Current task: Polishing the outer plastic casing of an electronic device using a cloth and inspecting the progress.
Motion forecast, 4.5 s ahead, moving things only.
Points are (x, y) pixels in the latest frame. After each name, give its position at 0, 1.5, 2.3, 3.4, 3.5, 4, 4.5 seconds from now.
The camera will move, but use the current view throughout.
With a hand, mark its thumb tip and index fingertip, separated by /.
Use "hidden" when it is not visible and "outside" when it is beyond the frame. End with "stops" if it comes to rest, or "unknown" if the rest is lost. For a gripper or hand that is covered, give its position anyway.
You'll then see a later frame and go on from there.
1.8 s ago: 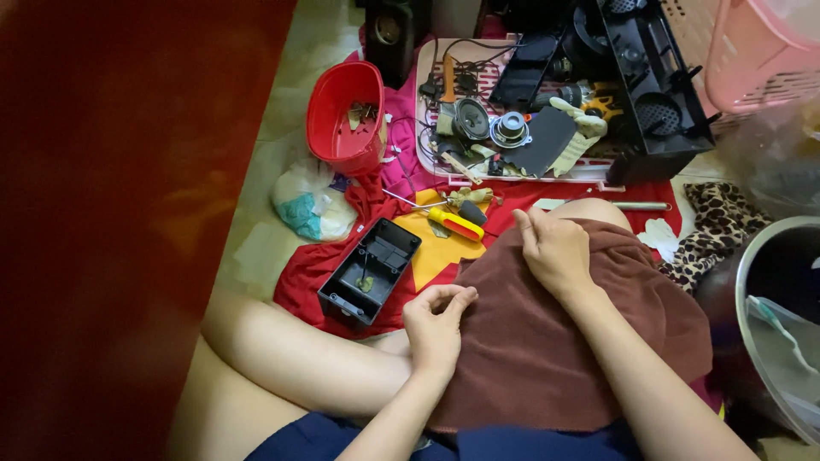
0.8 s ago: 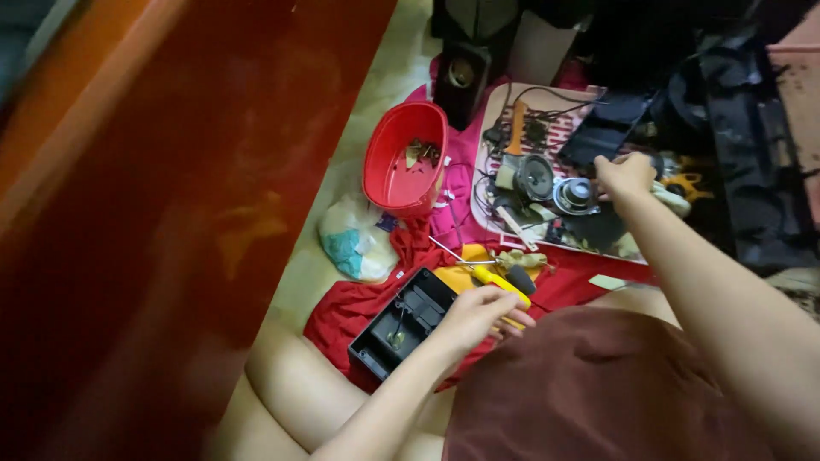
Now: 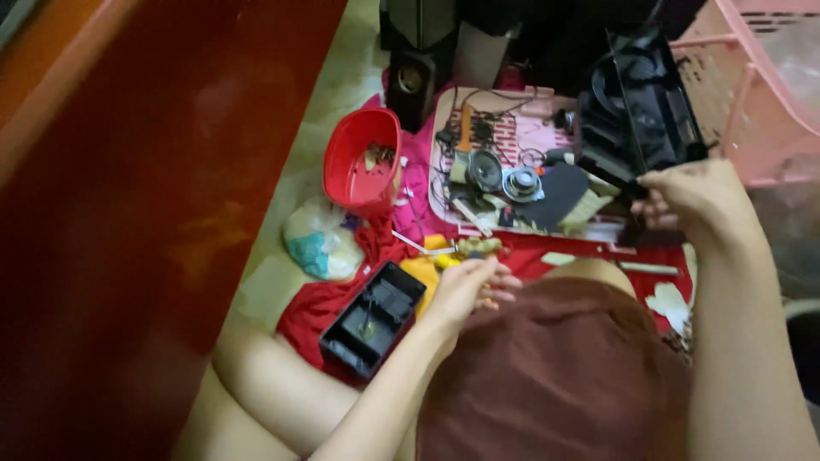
black speaker grille panel: (615, 174) (385, 364) (382, 363) (431, 319) stops
open black speaker box: (373, 320) (383, 209) (343, 239) stops
small yellow-gray polishing pad: (511, 230) (511, 230) (523, 214) (412, 289) (416, 287) (408, 287) (415, 280)
left hand: (490, 258)/(505, 273) (359, 282)/(422, 270) (353, 286)/(429, 271) (387, 243)/(434, 250) stops
right hand: (646, 182)/(651, 194) (419, 237)/(419, 239) (478, 227)/(488, 217) (432, 271)/(418, 262) (434, 268)/(420, 261) (429, 273)/(419, 262) (424, 271)/(425, 263)

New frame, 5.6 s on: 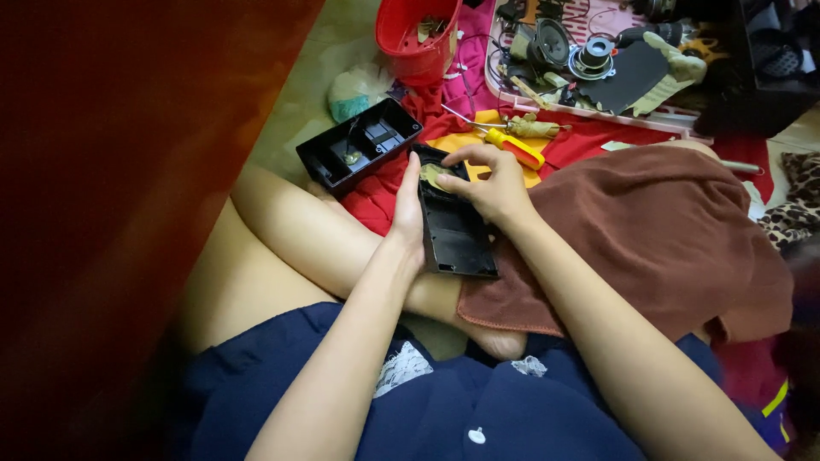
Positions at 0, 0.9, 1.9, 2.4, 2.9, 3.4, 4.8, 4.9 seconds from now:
small yellow-gray polishing pad: (436, 177) (441, 161) (449, 157) (461, 148) (464, 154) (462, 156) (432, 204) (431, 210)
left hand: (412, 154)/(457, 167) (413, 152)/(462, 164) (429, 155)/(467, 166) (435, 154)/(486, 178) (429, 157)/(475, 162) (430, 156)/(475, 160) (393, 159)/(445, 171) (389, 156)/(444, 167)
right hand: (439, 184)/(448, 161) (448, 174)/(455, 165) (452, 162)/(466, 153) (454, 162)/(471, 147) (463, 159)/(479, 146) (463, 161)/(479, 151) (438, 213)/(447, 197) (436, 217)/(443, 201)

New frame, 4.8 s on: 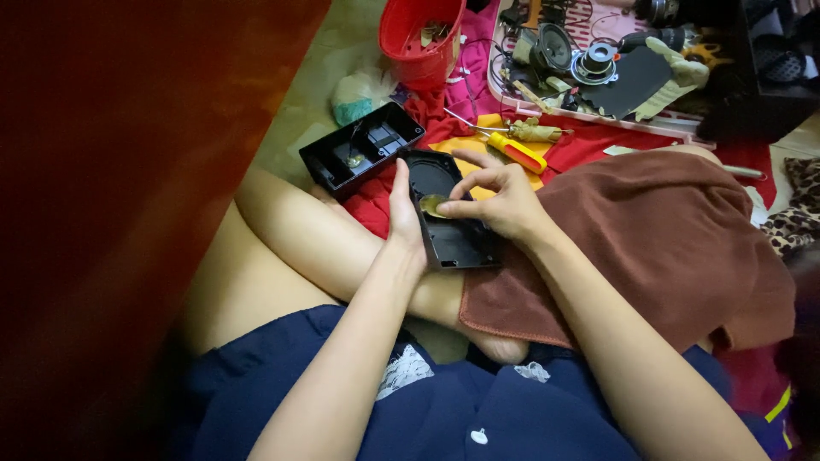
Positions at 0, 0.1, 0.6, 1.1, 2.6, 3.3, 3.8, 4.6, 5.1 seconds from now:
black speaker grille panel: (447, 211) (445, 210) (434, 204) (416, 199) stops
left hand: (395, 159)/(448, 172) (392, 157)/(446, 168) (369, 161)/(421, 160) (360, 164)/(398, 159) (348, 166)/(389, 161) stops
right hand: (440, 213)/(449, 198) (438, 218)/(446, 201) (438, 208)/(444, 199) (436, 215)/(443, 207) (438, 225)/(447, 213) (438, 226)/(444, 214) (438, 219)/(445, 209) (437, 228)/(443, 216) (439, 218)/(446, 208)

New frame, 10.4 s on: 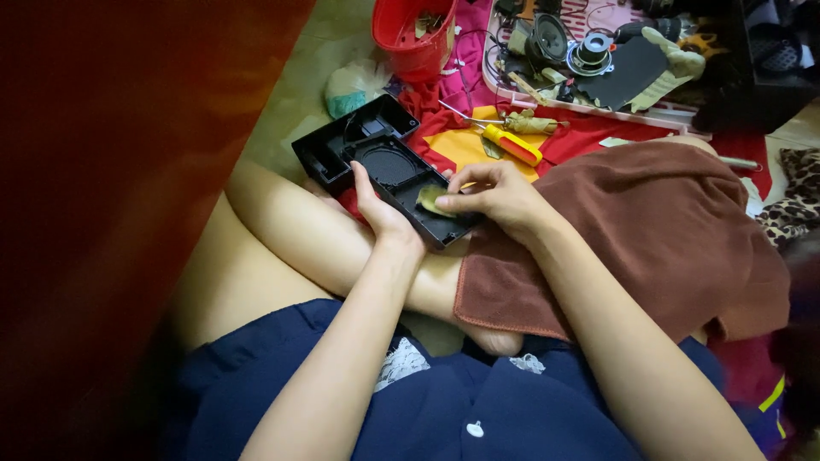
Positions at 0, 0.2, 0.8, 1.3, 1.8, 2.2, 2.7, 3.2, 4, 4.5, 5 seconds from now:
black speaker grille panel: (414, 191) (413, 191) (410, 191) (411, 189) (414, 189) (411, 174) (417, 157) (448, 128) (477, 159) stops
small yellow-gray polishing pad: (433, 200) (433, 197) (427, 210) (429, 211) (435, 198) (469, 164) (485, 177) (518, 119) (509, 136) (523, 126) (533, 109)
left hand: (355, 158)/(383, 153) (361, 155)/(384, 152) (358, 150)/(384, 151) (363, 149)/(377, 150) (357, 156)/(391, 153) (343, 152)/(382, 155) (365, 134)/(400, 149) (419, 137)/(425, 150) (428, 153)/(426, 154) (429, 151)/(426, 149) (437, 150)/(435, 140)
right hand: (438, 212)/(447, 197) (438, 210)/(447, 196) (437, 221)/(441, 204) (436, 218)/(442, 200) (441, 214)/(448, 199) (470, 176)/(480, 167) (490, 185)/(501, 177) (520, 125)/(540, 109) (508, 138)/(539, 98) (519, 127)/(541, 99) (524, 112)/(544, 105)

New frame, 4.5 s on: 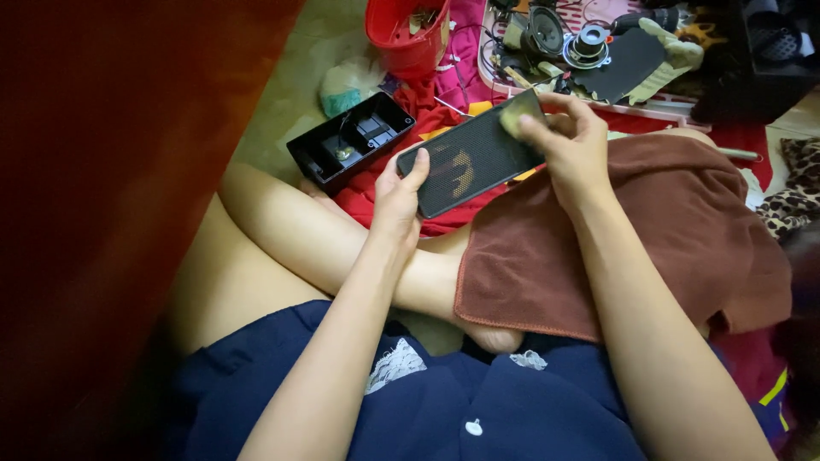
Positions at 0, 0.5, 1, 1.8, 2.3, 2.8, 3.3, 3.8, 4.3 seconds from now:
small yellow-gray polishing pad: (516, 120) (526, 104) (475, 147) (480, 153) (487, 152) (502, 133) (504, 130) (508, 125) (507, 140)
right hand: (511, 122)/(533, 94) (517, 107)/(537, 99) (473, 148)/(524, 105) (475, 152)/(515, 106) (486, 155)/(518, 109) (492, 133)/(513, 110) (495, 132)/(517, 111) (495, 124)/(521, 112) (496, 140)/(518, 109)

